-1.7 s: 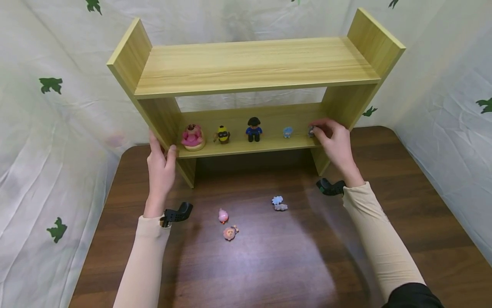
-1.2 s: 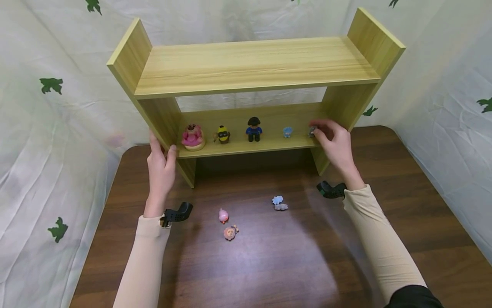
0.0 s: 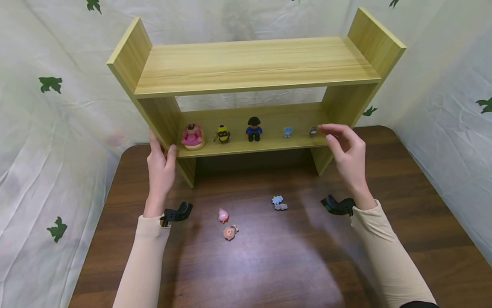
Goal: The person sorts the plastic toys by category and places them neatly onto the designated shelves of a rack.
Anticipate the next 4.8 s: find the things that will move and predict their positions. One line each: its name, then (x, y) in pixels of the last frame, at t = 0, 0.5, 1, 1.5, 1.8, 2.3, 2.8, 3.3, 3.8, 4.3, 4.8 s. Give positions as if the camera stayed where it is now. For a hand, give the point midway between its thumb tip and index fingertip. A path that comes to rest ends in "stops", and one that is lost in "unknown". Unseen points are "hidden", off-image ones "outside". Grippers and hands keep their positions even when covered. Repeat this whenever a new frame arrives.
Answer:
grey bunny-hooded figurine: (281, 207) (281, 207) (281, 207) (281, 207) (281, 208) (280, 209) (280, 210) (280, 204) (283, 195) (282, 184) (269, 171)
right hand: (317, 131) (302, 160) (285, 191) (277, 205) (274, 208) (274, 210) (273, 206) (274, 201) (275, 195) (275, 184) (261, 169)

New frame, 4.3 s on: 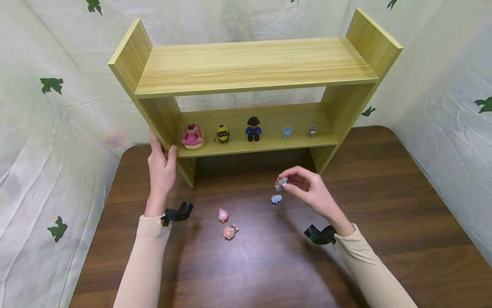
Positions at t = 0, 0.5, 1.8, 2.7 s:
grey bunny-hooded figurine: (281, 183) (268, 170) (209, 90) hidden
right hand: (275, 183) (261, 169) (201, 86) unknown

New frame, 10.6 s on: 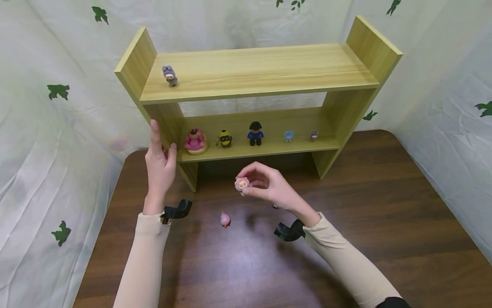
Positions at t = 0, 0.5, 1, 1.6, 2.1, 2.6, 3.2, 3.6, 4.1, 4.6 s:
pink lion-maned figurine: (242, 185) (240, 156) (230, 122) (220, 87) (210, 70) (203, 65) (201, 68) stops
right hand: (234, 184) (231, 156) (223, 123) (212, 86) (202, 70) (195, 64) (192, 66) (194, 68) (195, 67) (194, 63)

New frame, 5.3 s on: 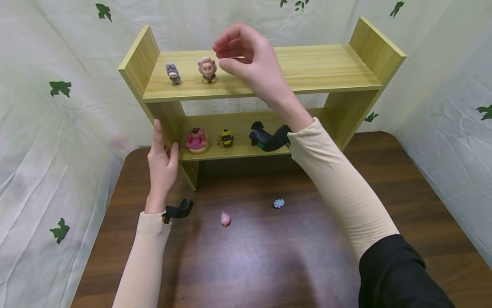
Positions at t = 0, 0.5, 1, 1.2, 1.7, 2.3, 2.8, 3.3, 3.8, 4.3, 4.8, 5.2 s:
light blue figurine with hat: (279, 204) (279, 204) (279, 204) (279, 204) (279, 204) (279, 204) (279, 204) (278, 204) (279, 204) (277, 197) (276, 190) (276, 184)
right hand: (212, 55) (236, 78) (256, 130) (260, 148) (267, 175) (270, 194) (272, 199) (268, 206) (268, 204) (267, 196) (269, 188) (268, 180)

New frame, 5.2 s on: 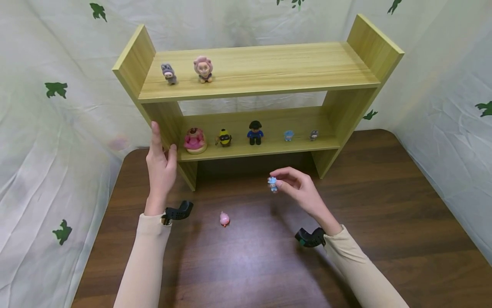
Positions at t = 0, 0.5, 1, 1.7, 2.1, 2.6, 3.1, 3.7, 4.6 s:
light blue figurine with hat: (273, 184) (274, 174) (272, 133) (260, 91) (257, 70) (254, 62) (251, 67) stops
right hand: (267, 180) (267, 170) (265, 131) (255, 87) (251, 66) (246, 58) stops

